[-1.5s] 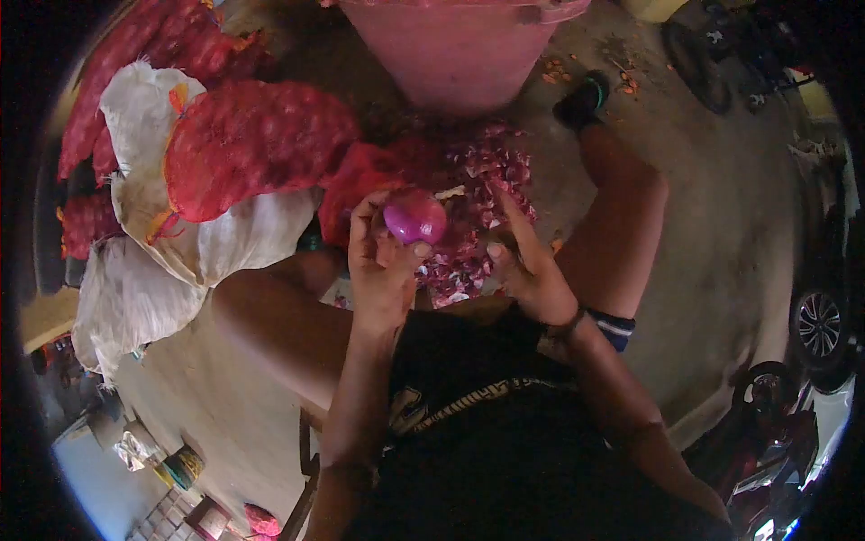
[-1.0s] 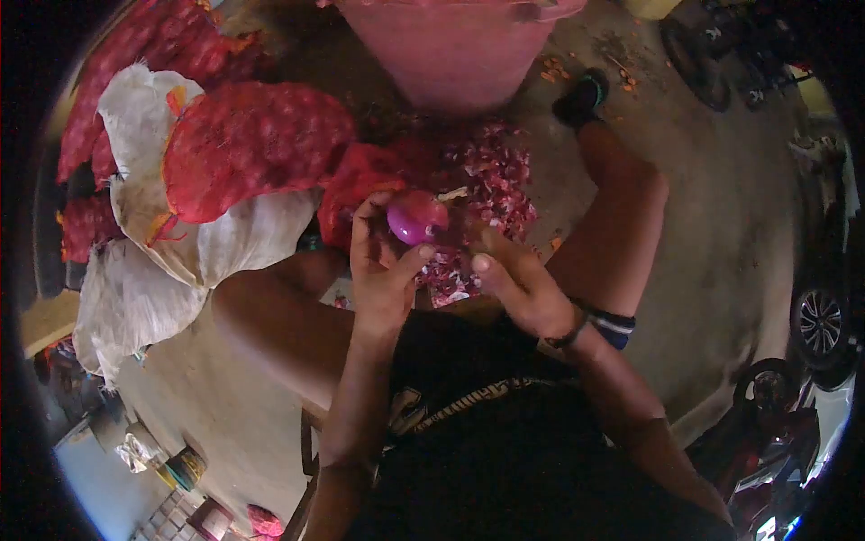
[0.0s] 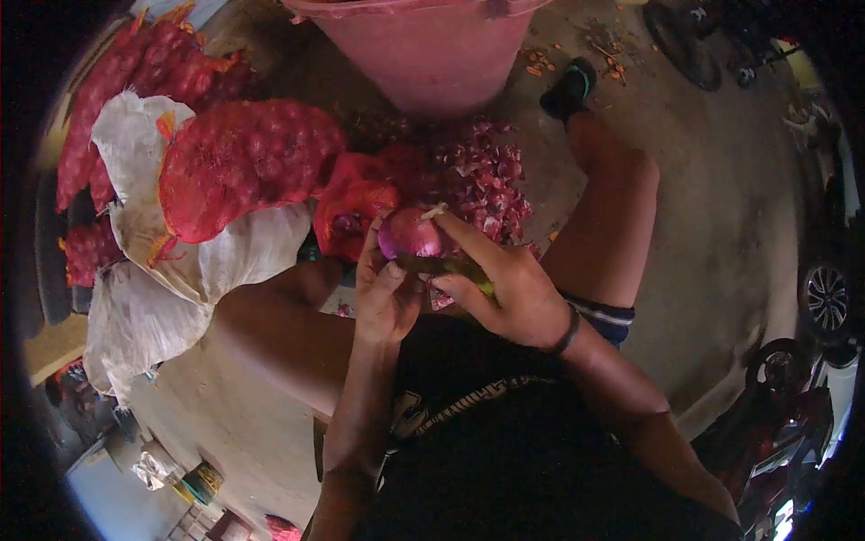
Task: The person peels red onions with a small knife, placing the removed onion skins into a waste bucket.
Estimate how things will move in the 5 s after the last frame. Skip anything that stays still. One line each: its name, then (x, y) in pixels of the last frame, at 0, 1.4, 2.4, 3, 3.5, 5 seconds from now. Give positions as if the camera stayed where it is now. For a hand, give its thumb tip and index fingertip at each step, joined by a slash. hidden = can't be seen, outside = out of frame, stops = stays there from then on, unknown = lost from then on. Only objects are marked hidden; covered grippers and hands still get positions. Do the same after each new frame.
small knife with yellow-green handle: (459, 273) (458, 266) (468, 271) (445, 259) (445, 262) (517, 223)
red onion with dry stalk: (411, 237) (400, 236) (403, 261) (400, 245) (402, 243) (442, 264)
left hand: (395, 267)/(390, 210) (414, 276)/(378, 211) (348, 272)/(388, 226) (373, 260)/(397, 218) (384, 254)/(397, 216) (453, 302)/(430, 230)
right hand: (443, 287)/(445, 208) (440, 284)/(437, 215) (473, 294)/(445, 240) (458, 283)/(435, 229) (460, 276)/(432, 230) (477, 235)/(477, 224)

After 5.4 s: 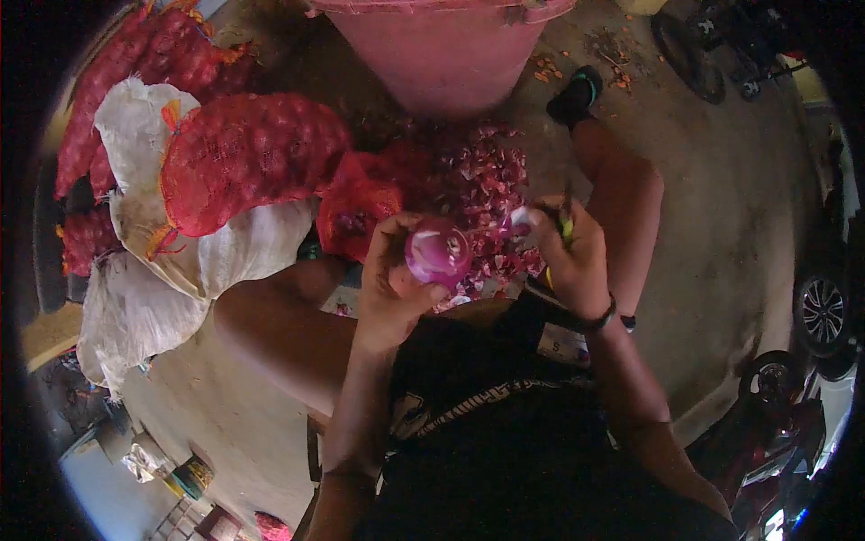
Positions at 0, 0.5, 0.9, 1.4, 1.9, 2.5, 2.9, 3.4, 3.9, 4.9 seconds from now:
small knife with yellow-green handle: (566, 225) (481, 255) (473, 260) (501, 230) (519, 209) (481, 216) (476, 214) (477, 221) (492, 219) (461, 252)
red onion with dry stalk: (437, 253) (423, 239) (429, 254) (430, 255) (393, 207) hidden hidden hidden hidden hidden
left hand: (446, 291)/(413, 218) (428, 272)/(397, 207) (429, 287)/(406, 217) (413, 288)/(410, 217) (393, 211)/(381, 172) (363, 233)/(360, 232) (374, 241)/(369, 236) (392, 241)/(389, 230) (379, 227)/(375, 211) (430, 260)/(396, 207)
right hand: (531, 219)/(531, 213) (472, 275)/(472, 203) (468, 280)/(465, 207) (476, 246)/(466, 213) (493, 219)/(490, 203) (465, 216)/(462, 186) (459, 216)/(459, 192) (460, 223)/(457, 199) (475, 221)/(476, 194) (454, 269)/(454, 205)

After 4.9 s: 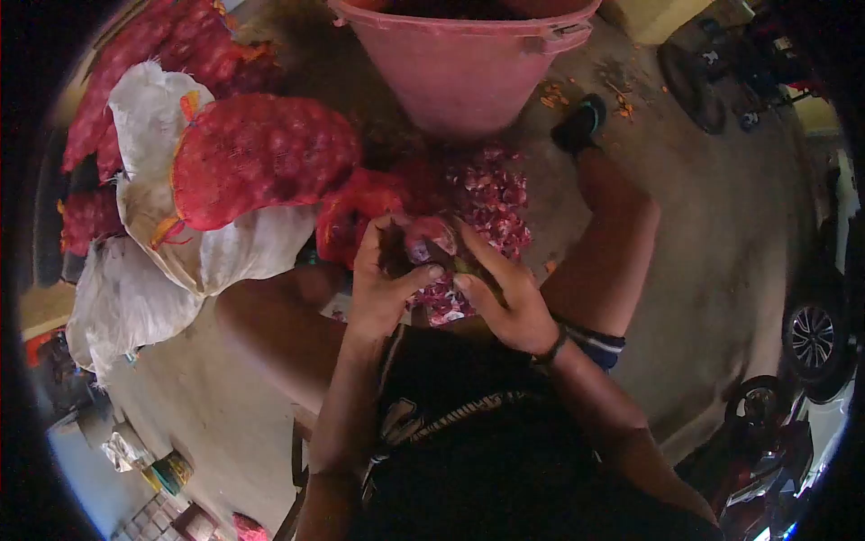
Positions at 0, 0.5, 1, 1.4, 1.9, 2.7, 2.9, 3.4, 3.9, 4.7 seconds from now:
small knife with yellow-green handle: (470, 266) (478, 269) (491, 274) (497, 273) (494, 249) (492, 271) (508, 259) (489, 270) (495, 254) (555, 227)
red onion: (427, 242) (430, 253) (441, 251) (441, 252) (421, 245) (418, 258) (416, 259) (430, 246) (440, 264) (456, 267)
left hand: (439, 272)/(410, 221) (438, 269)/(423, 231) (421, 263)/(419, 218) (437, 276)/(430, 225) (413, 266)/(402, 218) (420, 283)/(395, 223) (403, 290)/(399, 220) (444, 269)/(421, 219) (425, 284)/(431, 219) (439, 261)/(453, 237)
right hand: (463, 282)/(466, 222) (470, 279)/(462, 242) (501, 267)/(473, 245) (509, 260)/(481, 242) (484, 251)/(488, 222) (491, 260)/(488, 216) (509, 242)/(499, 210) (492, 284)/(497, 233) (495, 264)/(495, 228) (532, 224)/(527, 215)

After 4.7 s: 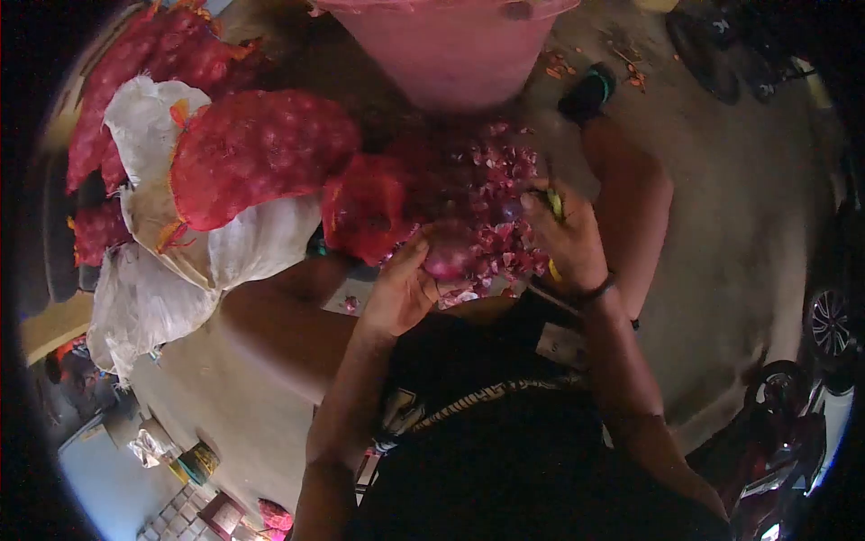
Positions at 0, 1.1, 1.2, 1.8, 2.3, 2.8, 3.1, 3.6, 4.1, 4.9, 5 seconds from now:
small knife with yellow-green handle: (554, 204) (480, 229) (480, 226) (477, 220) (460, 225) (477, 253) (467, 275) (460, 272) (469, 277) (471, 293) (482, 276)
red onion: hidden hidden hidden hidden (355, 215) (410, 239) (416, 231) (428, 245) (428, 258) (423, 242) (422, 251)
left hand: (428, 247)/(447, 220) (354, 235)/(343, 226) (364, 233)/(354, 223) (387, 232)/(378, 212) (368, 233)/(351, 194) (416, 266)/(389, 192) (403, 256)/(401, 202) (441, 287)/(404, 218) (443, 298)/(401, 229) (417, 269)/(419, 213) (421, 269)/(420, 216)
right hand: (527, 203)/(524, 192) (473, 236)/(472, 215) (470, 235)/(472, 214) (458, 225)/(460, 204) (457, 236)/(451, 208) (480, 271)/(473, 225) (473, 298)/(463, 241) (461, 290)/(461, 220) (469, 295)/(460, 236) (490, 277)/(457, 260) (494, 271)/(460, 255)

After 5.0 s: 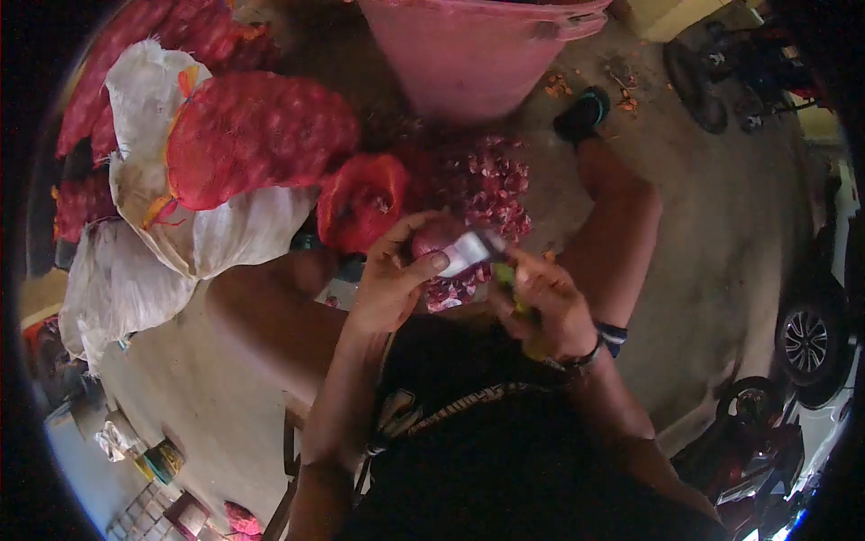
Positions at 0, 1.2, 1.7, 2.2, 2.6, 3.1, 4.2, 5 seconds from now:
small knife with yellow-green handle: (504, 273) (485, 259) (492, 281) (535, 228) (483, 258) (495, 264) (492, 282) (490, 282)
red onion: (442, 246) (430, 238) (420, 243) (427, 260) (439, 236) (449, 256) (454, 270) (455, 256)
left hand: (443, 263)/(440, 211) (434, 250)/(408, 217) (411, 261)/(411, 200) (417, 278)/(420, 211) (445, 262)/(419, 204) (445, 274)/(431, 223) (441, 264)/(453, 226) (450, 272)/(445, 216)
right hand: (519, 268)/(481, 252) (471, 260)/(473, 212) (498, 284)/(471, 245) (532, 200)/(519, 177) (483, 275)/(489, 214) (489, 276)/(493, 223) (492, 292)/(479, 247) (485, 305)/(485, 238)

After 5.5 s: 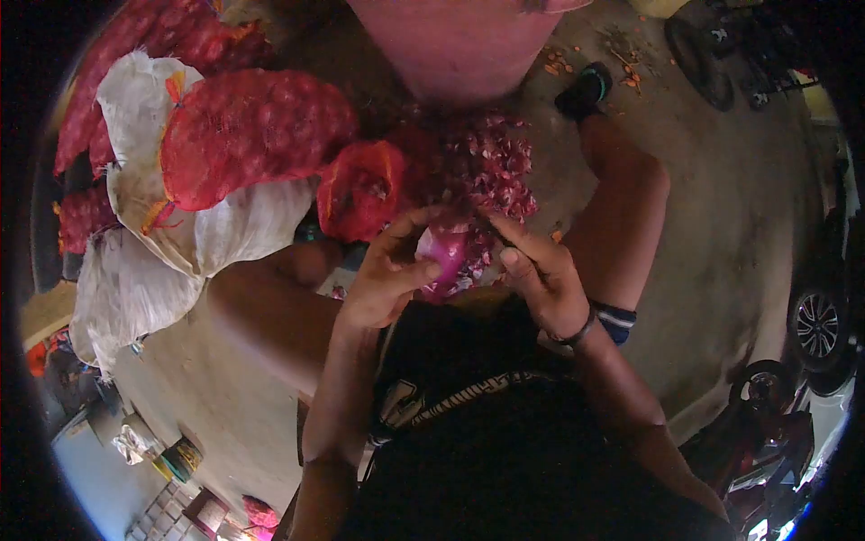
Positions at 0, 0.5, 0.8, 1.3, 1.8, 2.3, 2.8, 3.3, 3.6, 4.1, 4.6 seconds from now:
small knife with yellow-green handle: (503, 252) (477, 267) (497, 263) (519, 238) (488, 265) (476, 266) (504, 265) (493, 263) (483, 264) (497, 253) (491, 261)
red onion: (446, 250) (439, 246) (443, 243) (452, 241) (432, 229) (433, 237) (442, 249) (435, 236) (436, 236) (439, 243) (448, 245)
left hand: (437, 267)/(444, 212) (441, 263)/(439, 206) (449, 275)/(444, 208) (453, 281)/(443, 208) (430, 251)/(422, 191) (435, 257)/(426, 195) (438, 284)/(430, 203) (431, 248)/(415, 193) (440, 253)/(417, 195) (440, 264)/(425, 200) (454, 275)/(436, 208)
right hand: (498, 268)/(489, 217) (480, 282)/(463, 233) (499, 264)/(477, 231) (490, 241)/(504, 195) (482, 277)/(482, 211) (474, 278)/(461, 223) (501, 248)/(483, 223) (489, 282)/(482, 220) (479, 278)/(466, 227) (495, 259)/(481, 219) (496, 267)/(476, 229)

